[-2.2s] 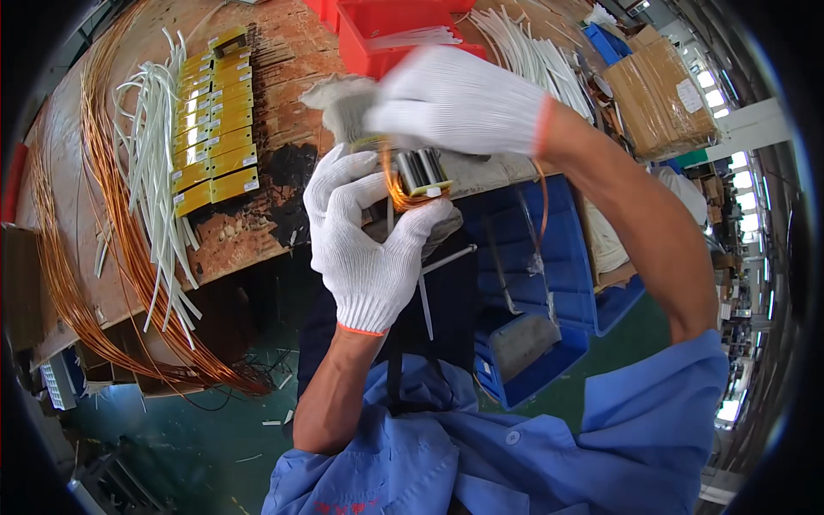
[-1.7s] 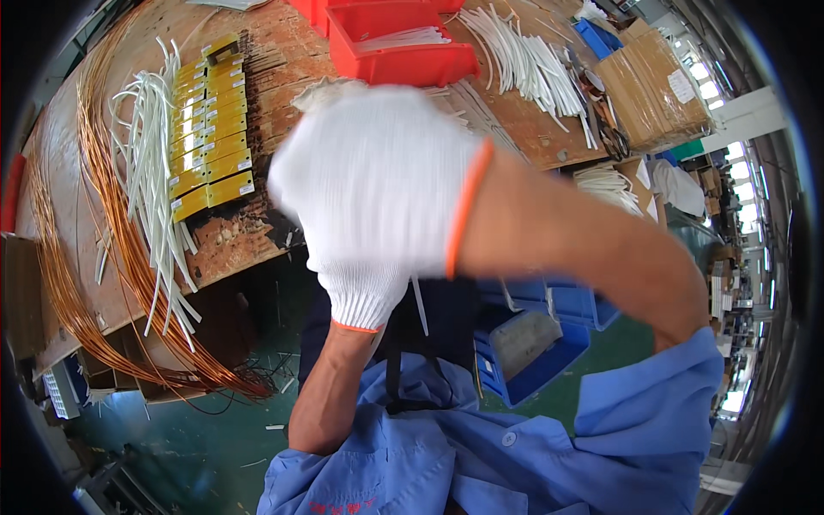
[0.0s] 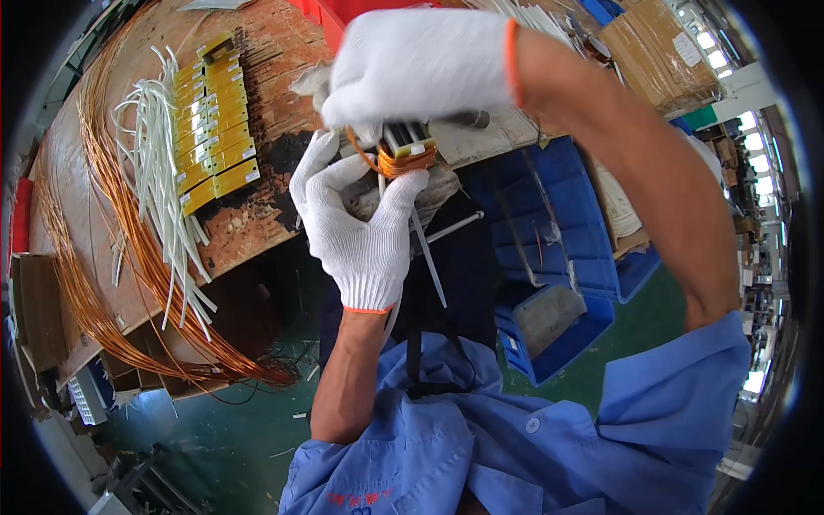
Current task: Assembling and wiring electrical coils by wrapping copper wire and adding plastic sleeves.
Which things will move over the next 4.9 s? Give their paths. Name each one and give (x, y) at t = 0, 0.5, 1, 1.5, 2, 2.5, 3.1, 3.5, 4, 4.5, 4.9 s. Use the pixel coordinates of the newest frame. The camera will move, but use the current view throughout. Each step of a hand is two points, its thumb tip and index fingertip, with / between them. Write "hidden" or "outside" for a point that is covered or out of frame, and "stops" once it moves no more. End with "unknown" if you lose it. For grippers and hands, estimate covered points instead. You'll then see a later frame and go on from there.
copper wire strand: (402, 164) (401, 158) (412, 158) (385, 176) (404, 163) (427, 170) (402, 165) (411, 166) (414, 163) (393, 167) (407, 164)
left hand: (416, 180)/(366, 162) (408, 177)/(366, 147) (396, 181)/(349, 151) (406, 189)/(365, 152) (407, 183)/(366, 150) (425, 184)/(366, 150) (430, 190)/(375, 140) (433, 184)/(371, 141) (435, 178)/(381, 141) (443, 190)/(379, 138) (442, 181)/(381, 131)
right hand: (350, 133)/(341, 120) (419, 117)/(432, 130) (399, 294)/(392, 261) (415, 119)/(423, 138) (439, 264)/(447, 233) (353, 158)/(375, 132) (427, 264)/(416, 233) (453, 133)/(469, 142) (374, 140)/(384, 129) (408, 246)/(393, 208) (482, 173)/(479, 172)

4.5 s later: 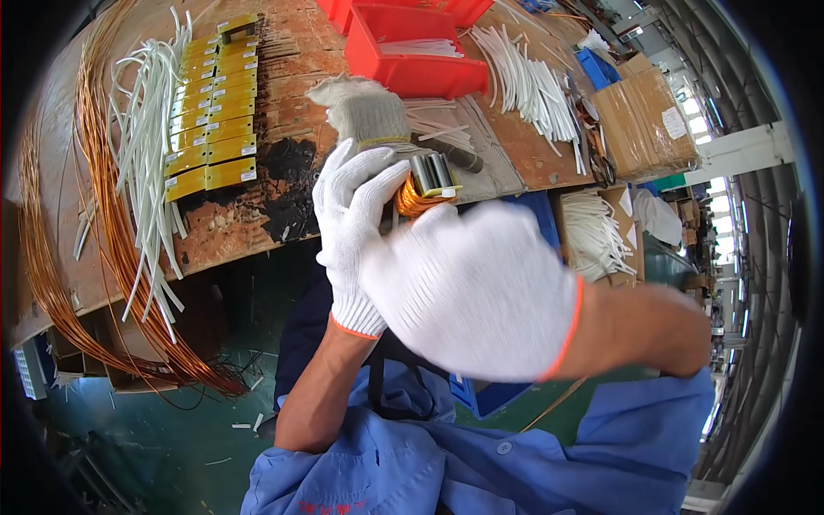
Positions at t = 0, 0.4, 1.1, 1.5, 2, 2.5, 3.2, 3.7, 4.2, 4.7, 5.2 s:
copper wire strand: (415, 203) (416, 200) (409, 208) (388, 216) (327, 230) (366, 225) (545, 260) (591, 322) (629, 384) (632, 392) (633, 391)
white insulating sleeve: hidden hidden hidden hidden hidden (504, 102) (581, 381) (568, 418) (555, 449) (552, 442) (554, 436)
left hand: (441, 230)/(397, 169) (445, 222)/(405, 164) (444, 227)/(398, 175) (478, 352)/(499, 328) (471, 373)/(474, 369) (491, 370)/(489, 368) (545, 368)/(551, 367) (557, 421)/(552, 419) (570, 424)/(562, 420) stops
right hand: (416, 281)/(406, 242) (485, 223)/(481, 220) (447, 160)/(464, 174) (484, 372)/(468, 387) (509, 325)/(505, 321) (502, 107)/(495, 101) (534, 389)/(545, 379) (544, 435)/(547, 434) (546, 442)/(565, 425) (547, 436)/(560, 425) (549, 436)/(555, 429)

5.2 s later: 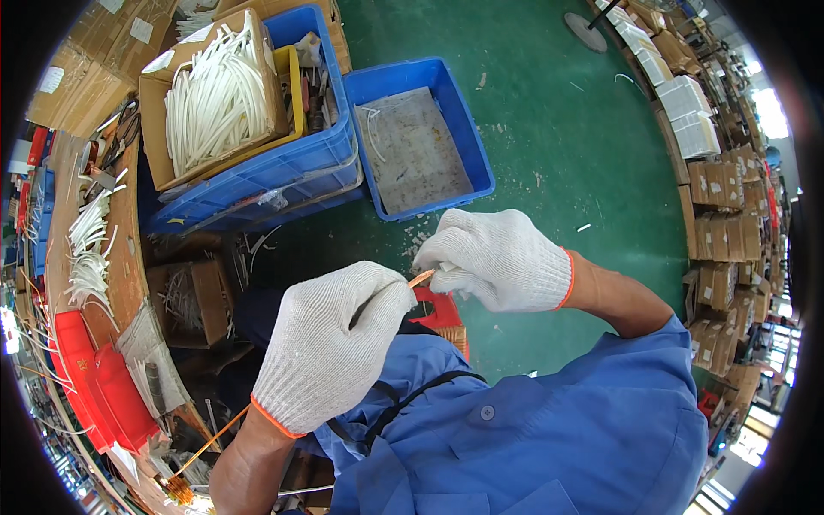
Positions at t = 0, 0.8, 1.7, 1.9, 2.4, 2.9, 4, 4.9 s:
white insulating sleeve: (444, 268) (441, 271) (428, 283) (425, 286) (415, 298) hidden (307, 377) (238, 485)
left hand: (401, 295)/(396, 290) (401, 296)/(399, 290) (406, 299)/(402, 295) (410, 298)/(401, 271) (313, 387)/(311, 378) (314, 383)/(313, 379) (216, 470)/(203, 459) (182, 487)/(179, 481)
right hand: (436, 288)/(430, 263) (442, 295)/(435, 281) (431, 299)/(404, 267) (426, 303)/(385, 251) (415, 308)/(407, 294) (352, 359)/(359, 346) (402, 312)/(411, 322) (511, 414)/(500, 420)

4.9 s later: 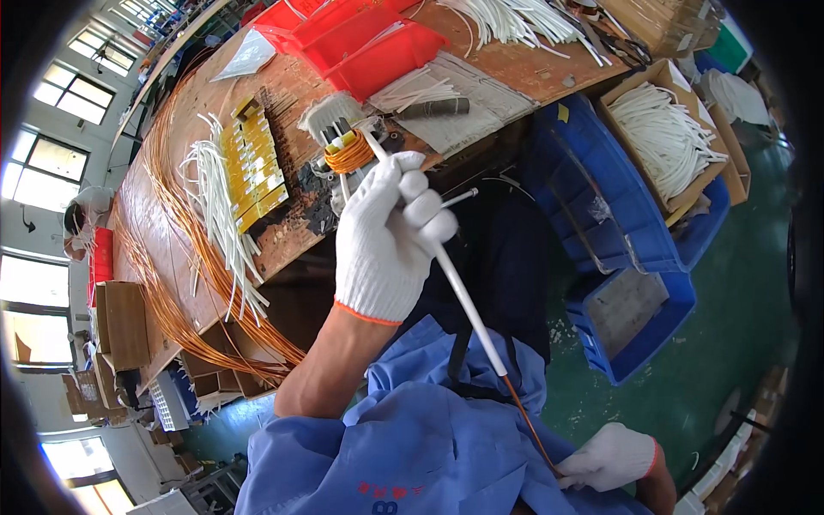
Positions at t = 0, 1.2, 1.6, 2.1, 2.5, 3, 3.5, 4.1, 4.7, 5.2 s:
copper wire strand: (352, 156) (344, 164) (351, 156) (354, 154) (357, 148) (355, 161) (368, 158) (373, 147) (347, 164) (366, 156)
white insulating sleeve: (444, 264) (313, 282) (340, 278) (354, 287) (364, 156) (337, 170) (345, 170) (333, 175) (333, 175) (341, 170)
white insulating sleeve: (345, 187) (345, 187) (345, 187) (345, 187) (355, 258) (407, 139) (434, 133) stops
translucent cable tie: (388, 227) (388, 227) (388, 227) (388, 227) (388, 227) (388, 227) (369, 171) (350, 136) (350, 149) (349, 161)
left hand: (380, 159)/(403, 158) (341, 180)/(356, 200) (354, 176)/(370, 194) (358, 167)/(367, 187) (341, 168)/(323, 129) (357, 187)/(339, 124) (359, 192)/(342, 127) (361, 190)/(342, 126) stops
right hand: (566, 484)/(555, 480) (477, 444)/(483, 441) (482, 453)/(478, 450) (471, 467)/(468, 462) (348, 325)/(347, 303) (438, 137)/(419, 102) (377, 198)/(382, 208) (351, 154)/(361, 136) (342, 126)/(341, 138) (364, 147)/(361, 173)

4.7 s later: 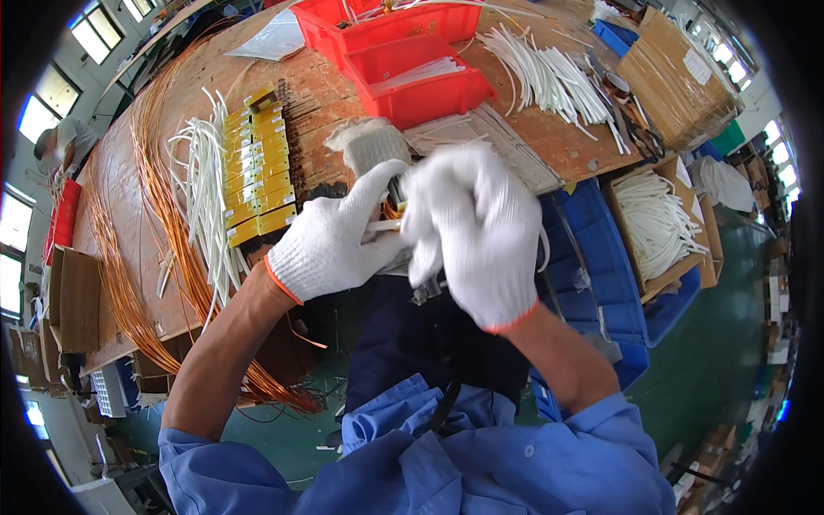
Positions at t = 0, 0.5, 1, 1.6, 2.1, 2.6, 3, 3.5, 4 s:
yellow bobbin with dark metal core: (395, 196) (395, 196) (414, 184) (397, 211) (267, 27) (365, 13) (350, 9) hidden hidden
copper wire strand: (393, 212) (415, 210) (418, 210) (424, 211) (281, 23) (374, 12) (363, 5) hidden hidden
white insulating sleeve: (382, 225) (392, 222) hidden hidden outside outside outside hidden hidden
white insulating sleeve: (545, 245) (545, 245) (522, 216) (507, 263) outside outside outside hidden hidden
translucent cable tie: (420, 209) (422, 226) (449, 285) (410, 356) (450, 129) hidden hidden hidden hidden
metal vise handle: hidden hidden (457, 279) (486, 252) hidden hidden hidden (473, 269) (429, 289)
yellow bobbin with dark metal core: (260, 97) (260, 97) (260, 97) (260, 97) (260, 97) (260, 97) (270, 85) (385, 189) (398, 189)
left hand: (397, 238)/(393, 165) (403, 238)/(393, 168) (449, 208)/(395, 166) (431, 225)/(396, 179) (251, 70)/(265, 68) (255, 120)/(247, 88) (277, 96)/(267, 73) (394, 214)/(382, 166) (398, 207)/(386, 163)
right hand: (428, 185)/(418, 196) (444, 216)/(430, 242) (468, 269)/(469, 264) (416, 368)/(480, 164) (332, 25)/(326, 34) outside (362, 282)/(337, 250) (439, 309)/(440, 266) (401, 297)/(394, 299)

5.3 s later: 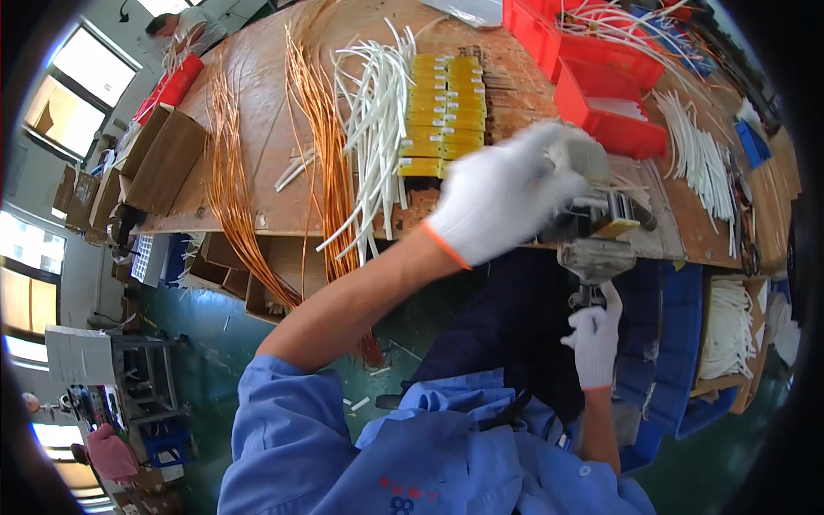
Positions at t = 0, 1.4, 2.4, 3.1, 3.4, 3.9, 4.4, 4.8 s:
copper wire strand: hidden (440, 304) (432, 347) (531, 341) (541, 329) (555, 356) (540, 370) (534, 373)
white insulating sleeve: hidden hidden hidden (333, 237) (337, 219) (475, 331) (494, 357) (487, 360)
left hand: (573, 185)/(557, 139) (255, 113)/(250, 115) (251, 189)/(272, 204) (308, 222)/(304, 237) (301, 231)/(302, 210) (480, 339)/(499, 312) (490, 367)/(526, 328) (484, 373)/(522, 334)
right hand: (585, 318)/(603, 289) (629, 494)/(629, 494) (582, 474)/(584, 474) (552, 372)/(543, 360) (570, 362)/(559, 347) (580, 378)/(576, 350) (571, 388)/(567, 360) (568, 390)/(562, 362)

